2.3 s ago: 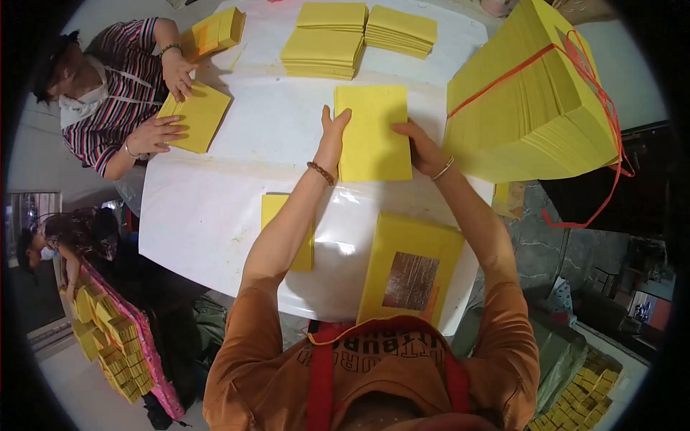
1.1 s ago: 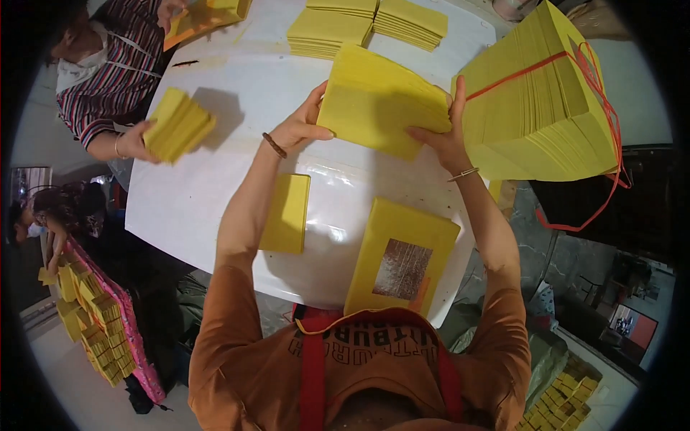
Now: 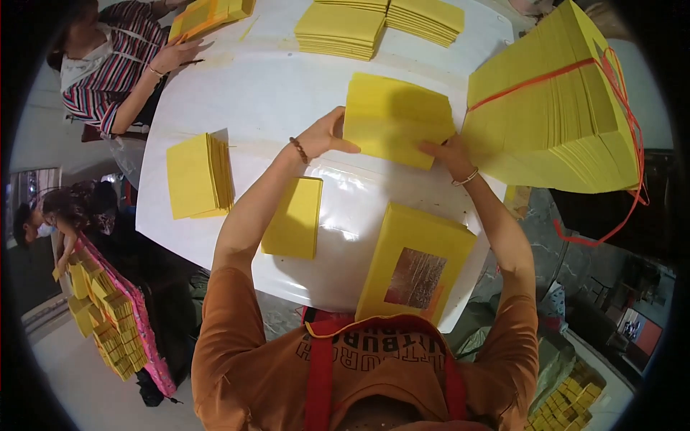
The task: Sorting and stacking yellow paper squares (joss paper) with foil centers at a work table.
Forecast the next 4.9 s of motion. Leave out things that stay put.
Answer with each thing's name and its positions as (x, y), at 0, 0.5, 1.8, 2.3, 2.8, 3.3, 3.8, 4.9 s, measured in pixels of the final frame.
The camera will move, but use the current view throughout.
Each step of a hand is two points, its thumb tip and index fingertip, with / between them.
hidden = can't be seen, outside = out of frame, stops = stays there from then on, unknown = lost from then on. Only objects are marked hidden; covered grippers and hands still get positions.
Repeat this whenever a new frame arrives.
thick stack of folded yellow paper: (398, 119) (420, 75) (423, 51) (427, 50) (432, 42) (444, 16) (447, 9) (436, 9)
thick stack of folded yellow paper: (339, 30) (339, 30) (339, 30) (344, 28) (349, 19) outside outside outside
thick stack of folded yellow paper: (354, 3) (354, 3) (354, 3) (354, 3) outside outside outside outside
thick stack of folded yellow paper: (425, 17) (425, 17) (425, 17) (425, 17) (435, 4) outside stops
left hand: (359, 146)/(358, 116) (390, 82)/(371, 69) (340, 54)/(329, 70) (342, 27)/(325, 45) (349, 21)/(321, 37) (370, 6)/(336, 10) (373, 9)/(340, 4) (396, 55)/(395, 45)
right hand: (418, 144)/(425, 117) (446, 87)/(436, 88) (445, 57)/(456, 64) (424, 42)/(428, 70) (426, 39)/(429, 50) (439, 20)/(436, 26) (444, 17)/(442, 24) (417, 61)/(422, 61)

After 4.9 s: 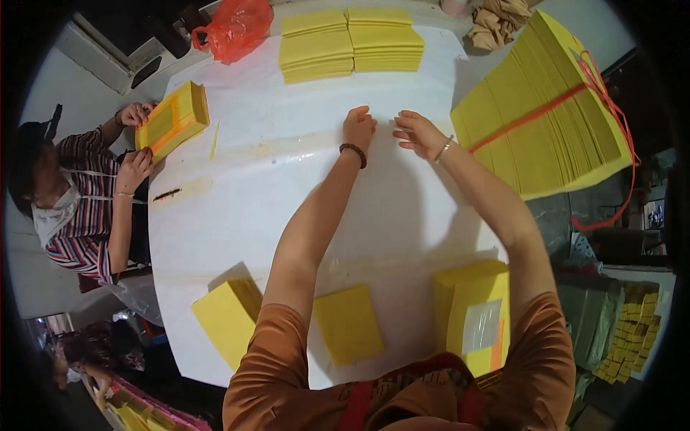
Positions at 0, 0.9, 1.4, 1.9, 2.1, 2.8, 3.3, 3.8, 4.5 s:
thin stack of folded yellow paper: (348, 324) (348, 324) (353, 325) (344, 286) (353, 285) (360, 290) (370, 298) stops
left hand: (371, 118)/(364, 107) (419, 308)/(413, 282) (347, 327)/(335, 317) (329, 293)/(302, 289) (335, 293)/(319, 288) (354, 295)/(333, 290) (368, 306)/(337, 302) (430, 319)/(437, 294) (474, 364)/(481, 341)
right hand: (396, 119)/(397, 114) (527, 260)/(506, 244) (519, 269)/(496, 257) unknown

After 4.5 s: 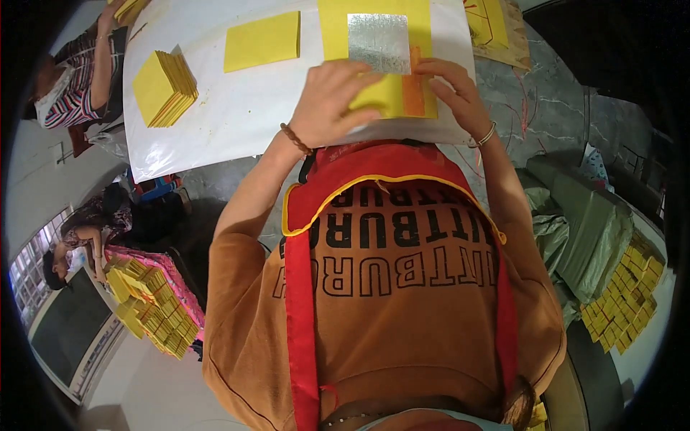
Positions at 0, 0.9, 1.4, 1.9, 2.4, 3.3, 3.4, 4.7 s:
left hand: (371, 107)/(372, 66) (377, 120)/(381, 87) (375, 104)/(380, 93) (369, 88)/(368, 86) (369, 92)/(368, 90) (377, 114)/(396, 92) (378, 118)/(396, 94) (375, 116)/(391, 88)
right hand: (435, 81)/(419, 64) (428, 77)/(416, 62) (436, 70)/(419, 61) (439, 68)/(421, 60) (448, 66)/(429, 56) (444, 66)/(432, 52) stops

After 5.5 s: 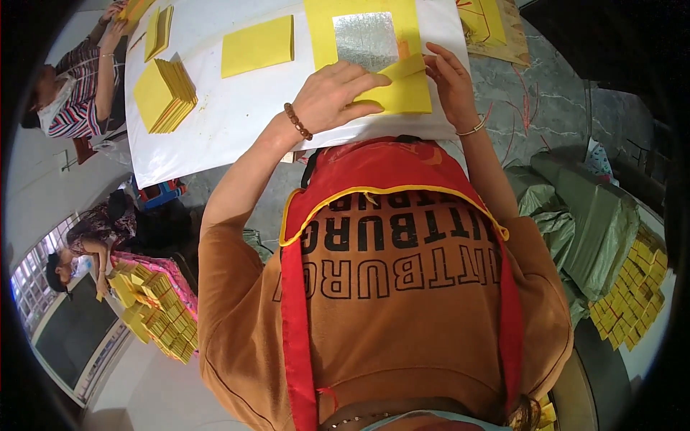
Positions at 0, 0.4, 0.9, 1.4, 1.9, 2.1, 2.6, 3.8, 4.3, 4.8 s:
left hand: (377, 109)/(385, 82) (372, 109)/(397, 100) (373, 120)/(395, 91) (372, 98)/(382, 85) (373, 94)/(377, 86) (374, 104)/(377, 88) (372, 108)/(376, 89) (380, 114)/(392, 85) (373, 94)/(385, 78) (367, 80)/(368, 78)
right hand: (439, 58)/(426, 45) (438, 58)/(426, 45) (440, 60)/(427, 46) (441, 60)/(430, 45) (417, 83)/(412, 69) (419, 81)/(413, 71) (429, 79)/(416, 70) (421, 81)/(424, 63) (415, 73)/(418, 57) (421, 69)/(419, 60)

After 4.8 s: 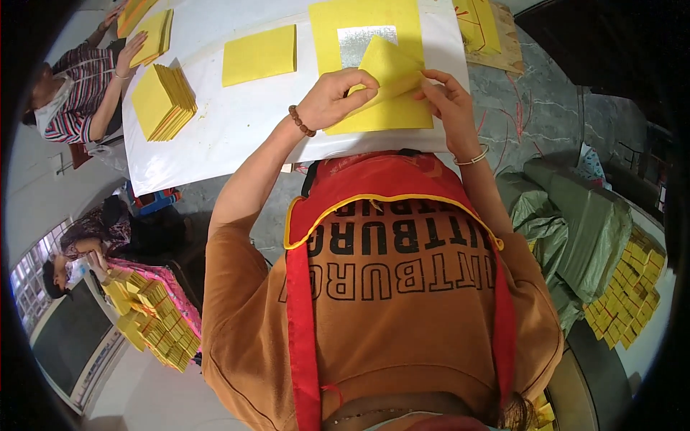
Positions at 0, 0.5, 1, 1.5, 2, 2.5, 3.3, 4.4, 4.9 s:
bunch of yellow sheets with foil centers: (369, 56) (369, 56) (370, 56) (369, 55) (369, 56) (369, 54) (369, 54) (388, 23) (386, 31)
left hand: (371, 94)/(371, 91) (372, 101)/(373, 102) (373, 107)/(376, 105) (374, 111)/(378, 109) (395, 123)/(378, 102) (390, 126)/(375, 101) (382, 104)/(377, 98) outside (324, 41)/(322, 26)
right hand: (424, 84)/(420, 74) (423, 83)/(418, 75) (425, 89)/(418, 81) (426, 93)/(419, 91) (425, 104)/(424, 93) (424, 96)/(424, 89) (422, 101)/(426, 97) (437, 49)/(422, 9) (464, 43)/(461, 13)

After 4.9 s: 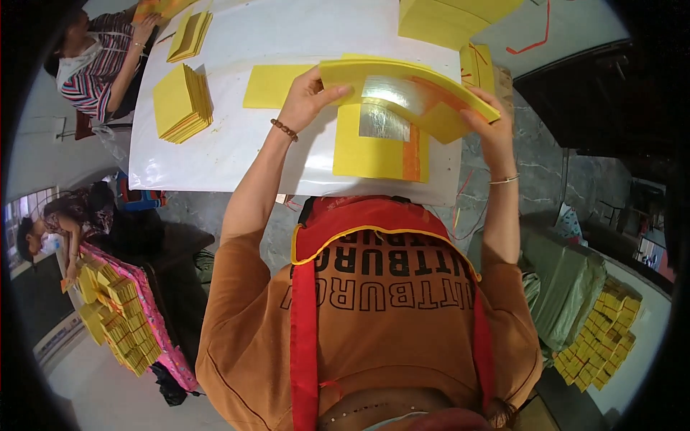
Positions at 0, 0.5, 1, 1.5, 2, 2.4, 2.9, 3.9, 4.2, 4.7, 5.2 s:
bunch of yellow sheets with foil centers: (401, 92) (394, 86) (419, 69) (401, 120) (384, 146) (384, 122) (382, 120) (379, 118) (379, 119) (383, 109) (274, 79)
left hand: (347, 91)/(348, 75) (355, 94)/(356, 88) (360, 107)/(384, 84) (357, 145)/(373, 131) (341, 162)/(358, 152) (352, 131)/(348, 136) (350, 122)/(341, 124) unknown
right hand: (464, 111)/(467, 84) (438, 108)/(440, 92) (450, 111)/(438, 102) (428, 180)/(431, 162) (416, 172)/(410, 157) (413, 141)/(410, 132) (415, 132)/(418, 118) (408, 151)/(416, 125) (395, 178)/(398, 147) (471, 136)/(461, 122) (461, 143)/(457, 134)

